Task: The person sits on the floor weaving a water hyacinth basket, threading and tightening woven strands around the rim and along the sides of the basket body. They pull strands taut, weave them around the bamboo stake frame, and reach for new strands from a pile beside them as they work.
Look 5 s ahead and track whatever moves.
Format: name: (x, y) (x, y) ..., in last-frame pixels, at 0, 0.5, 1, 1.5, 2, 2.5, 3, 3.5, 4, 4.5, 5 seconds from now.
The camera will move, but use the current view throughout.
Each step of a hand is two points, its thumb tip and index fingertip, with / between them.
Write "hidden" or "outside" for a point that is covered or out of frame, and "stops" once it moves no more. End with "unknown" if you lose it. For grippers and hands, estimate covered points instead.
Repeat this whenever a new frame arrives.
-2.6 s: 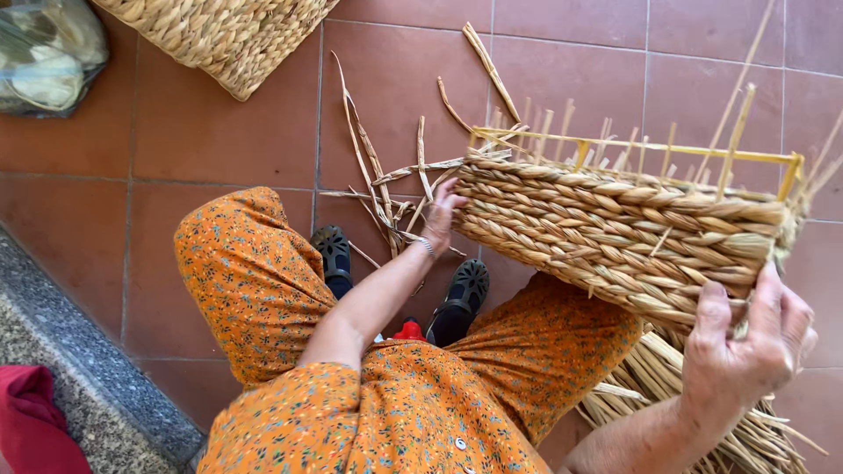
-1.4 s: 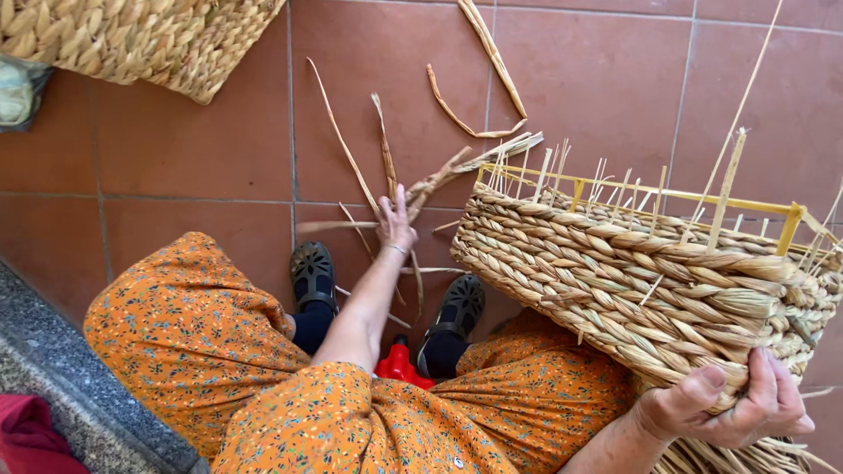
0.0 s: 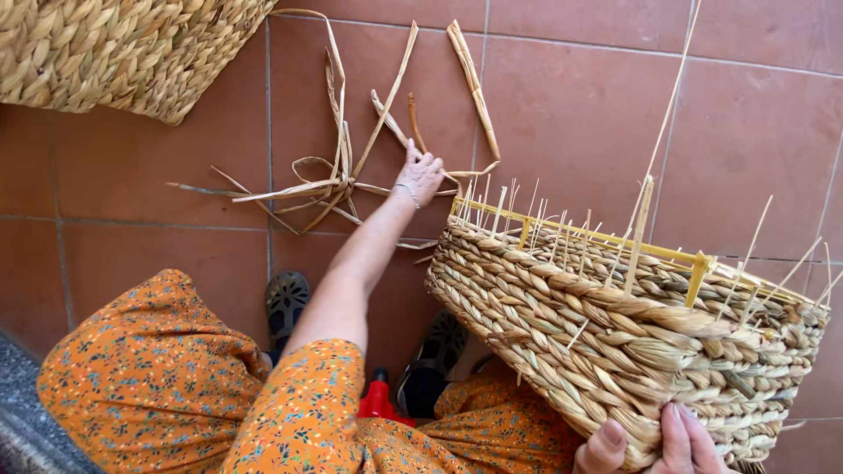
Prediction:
rectangular woven basket with yellow frame: (619, 329) (586, 303) (570, 296) (531, 335) (542, 319) (513, 327) (496, 270) (435, 244) (371, 214) (377, 229) (423, 269)
bunch of loose hyacinth scraps: (336, 178) (247, 150) (239, 154) stops
bent hyacinth strand with wide flat end: (486, 125) (486, 125) (368, 164) (369, 334) (456, 453) outside hidden hidden hidden hidden hidden
left hand: (440, 175)/(443, 171) (322, 176)/(320, 171) (387, 161)/(385, 155) (366, 199)/(390, 191) (444, 332)/(461, 324) (110, 226)/(118, 208) (376, 292)/(361, 202) (293, 262)/(289, 194) (247, 282)/(220, 220) (269, 290)/(238, 227) (308, 295)/(294, 248)
right hand: (622, 423)/(677, 410) (481, 355)/(511, 337) (461, 325)/(467, 314) (394, 345)/(405, 329) (505, 323)/(490, 298) (416, 342)/(417, 337) (534, 347)/(596, 363) (468, 330)/(525, 314) (535, 323)/(539, 326) (536, 339)/(540, 338) (635, 368)/(637, 366)

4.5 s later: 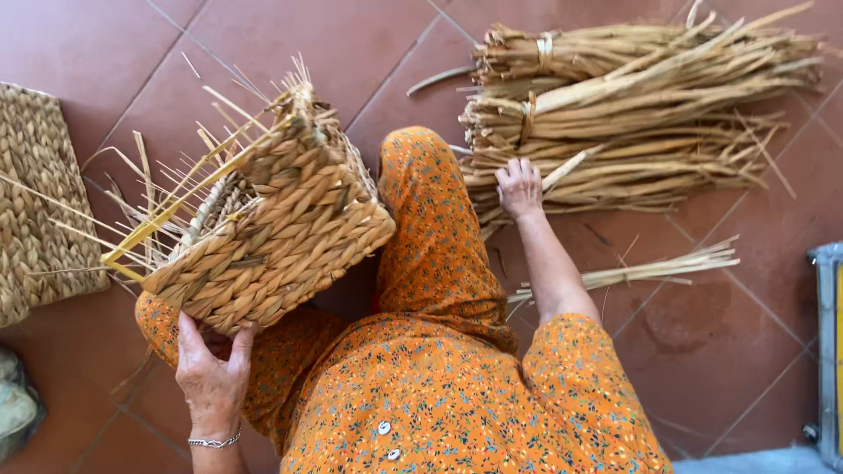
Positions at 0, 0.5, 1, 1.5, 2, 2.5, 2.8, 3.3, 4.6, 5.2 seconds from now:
rectangular woven basket with yellow frame: (263, 217) (306, 202) (315, 189) (341, 169) (332, 179) (327, 193) (327, 203) (320, 201) (328, 193) (328, 205)
long thick hyacinth strand: hidden (523, 97) (351, 126) (363, 97) (349, 107) (393, 144) (441, 181) (431, 175) (425, 190) (522, 146)
left hand: (252, 325)/(185, 305) (268, 300)/(224, 281) (242, 196)/(237, 179) (270, 173)/(274, 184) (259, 166)/(262, 170) (285, 221)/(286, 228) (333, 269)/(331, 278) (328, 272)/(322, 276) (343, 282)/(329, 267) (310, 324)/(292, 324)
right hand: (498, 174)/(497, 170) (521, 97)/(525, 94) (329, 134)/(327, 125) (309, 129)/(311, 120) (286, 137)/(297, 128) (300, 180)/(308, 169) (348, 219)/(360, 215) (348, 222)/(344, 213) (387, 219)/(389, 213) (529, 109)/(526, 115)

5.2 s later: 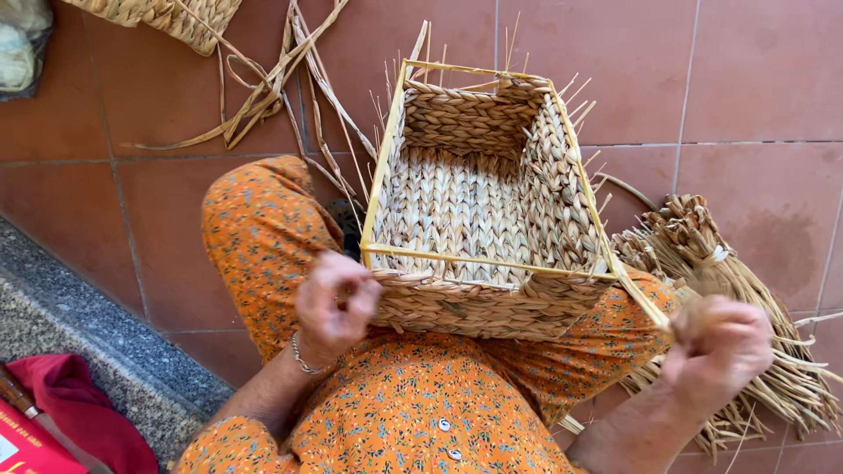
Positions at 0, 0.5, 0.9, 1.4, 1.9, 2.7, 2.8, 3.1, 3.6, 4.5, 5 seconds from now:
rectangular woven basket with yellow frame: (481, 204) (478, 203) (495, 137) (481, 117) (481, 115) (480, 101) (482, 99) (484, 119) (496, 175) (511, 181) (505, 182)
long thick hyacinth strand: (665, 323) (605, 166) (644, 188) (565, 163) (563, 201) (564, 194) (583, 185) (644, 163) (651, 220) (563, 166) (587, 182)
left hand: (375, 275)/(361, 261) (366, 187)/(397, 173) (360, 148)/(386, 119) (347, 131)/(373, 123) (390, 216)/(383, 177) (396, 187)/(394, 170) (395, 175)/(388, 154) (390, 159)/(366, 123) (407, 202)/(374, 172) (448, 139)/(441, 136) (463, 136)/(443, 136)
right hand: (708, 313)/(691, 305) (581, 191)/(585, 172) (586, 192)/(603, 149) (557, 177)/(564, 152) (557, 212)/(557, 221) (565, 214)/(546, 198) (575, 205)/(557, 188) (626, 183)/(604, 163) (631, 222)/(635, 181) (550, 153)/(561, 158) (523, 138)/(538, 148)

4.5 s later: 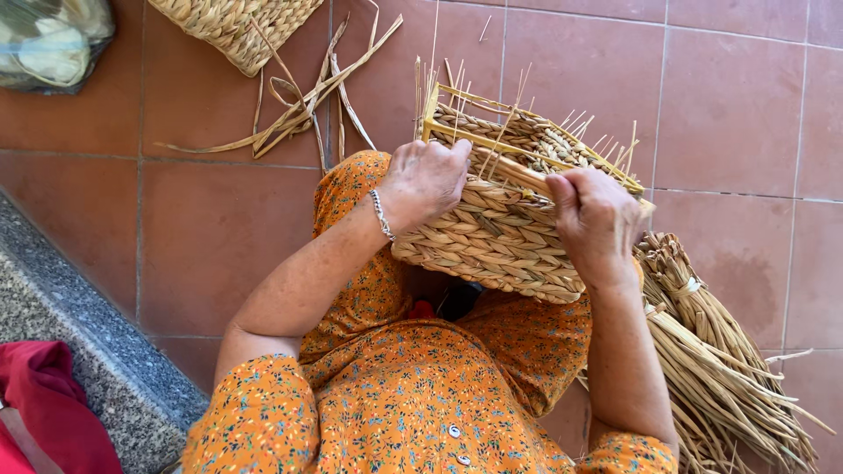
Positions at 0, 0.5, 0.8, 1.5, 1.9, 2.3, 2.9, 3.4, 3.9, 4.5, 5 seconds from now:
long thick hyacinth strand: (560, 191) (581, 205) (555, 184) (503, 167) (499, 183) (479, 196) (384, 172) (398, 145) (428, 167) (411, 167) (439, 171)
left hand: (459, 165)/(453, 163) (476, 159)/(457, 159) (432, 172)/(425, 182) (359, 180)/(350, 185) (365, 167)/(377, 150) (468, 227)/(486, 192) (442, 151)/(447, 109) (461, 186)/(465, 175) (420, 155)/(416, 148) (411, 181)/(414, 151) (438, 149)/(448, 135)
right hand: (550, 177)/(560, 183) (526, 166)/(539, 175) (504, 168)/(538, 173) (517, 161)/(546, 163) (478, 241)/(482, 230) (440, 272)/(443, 250) (480, 163)/(482, 156) (471, 156)/(471, 150) (467, 151)/(475, 156) (453, 161)/(448, 141) (457, 152)/(461, 129)

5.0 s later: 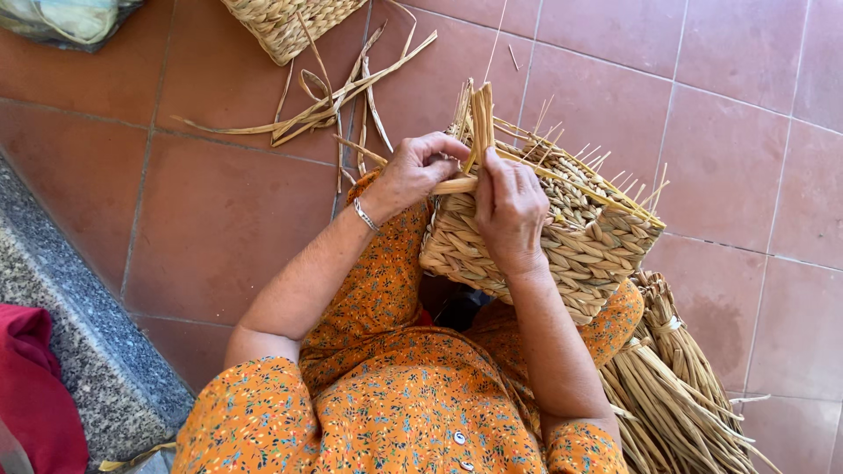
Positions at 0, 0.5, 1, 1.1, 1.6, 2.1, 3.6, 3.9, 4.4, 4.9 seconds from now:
rectangular woven basket with yellow frame: (540, 221) (537, 220) (528, 220) (528, 220) (495, 214) (438, 183) (536, 220) (541, 217) stops
long thick hyacinth strand: (458, 184) (448, 185) (448, 181) (446, 179) (420, 172) (357, 136) (435, 185) (448, 190) (459, 188) (460, 194)
long tapered hyacinth strand: hidden hidden hidden hidden hidden hidden hidden (305, 135) (377, 143) (371, 144)
left hand: (458, 163)/(469, 151) (466, 162)/(481, 149) (416, 127)/(428, 142) (412, 120)/(423, 137) (399, 161)/(399, 151) (338, 124)/(332, 118) unknown
right hand: (482, 169)/(490, 148) (456, 185)/(469, 174) (543, 180)/(548, 172) (544, 176)/(547, 170) (685, 288)/(687, 284) (542, 340)/(550, 335) (481, 174)/(487, 169) (486, 177)/(496, 174) (492, 169)/(506, 160) (492, 176)/(502, 166)

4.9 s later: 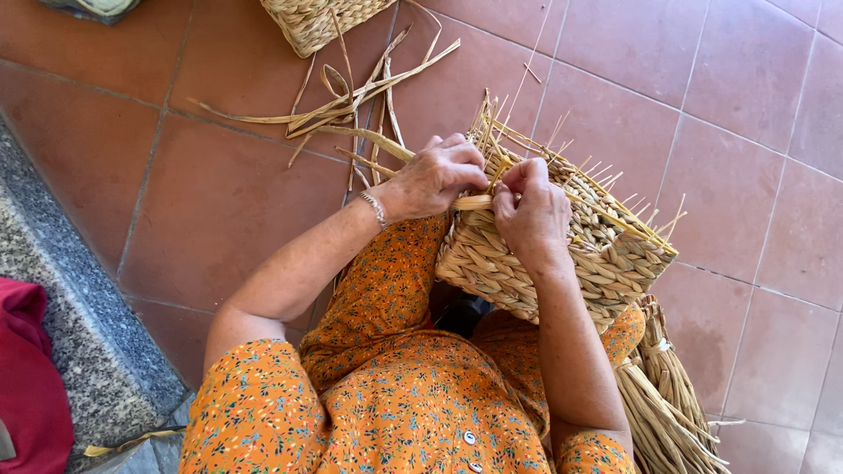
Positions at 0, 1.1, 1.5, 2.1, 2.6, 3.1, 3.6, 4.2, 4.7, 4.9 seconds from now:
rectangular woven basket with yellow frame: (551, 230) (583, 206) (506, 194) (479, 199) (473, 196) stops
long thick hyacinth strand: (472, 203) (551, 136) (542, 201) (477, 242) (470, 286) (479, 277) (497, 275) (468, 299) (464, 303) (459, 300)
long tapered hyacinth strand: (389, 145) (529, 96) (506, 111) (496, 154) (466, 201) (494, 134) (492, 147) (481, 159) (469, 173) (459, 181)
left hand: (473, 186)/(483, 184) (420, 152)/(425, 145) (413, 143)/(385, 103) (389, 166)/(387, 153) (509, 243)/(520, 236) (563, 230)/(565, 224) (543, 272)/(547, 262) (538, 237)/(544, 215) (537, 238)/(541, 237) (530, 243)/(530, 238)
right hand: (504, 187)/(515, 179) (620, 158)/(650, 168) (636, 213)/(656, 221) (582, 247)/(582, 235) (565, 257)/(568, 243) (571, 243)/(574, 240) (568, 241)/(576, 231) (554, 247)/(564, 241) (561, 245)/(568, 248) (557, 237)/(565, 243)

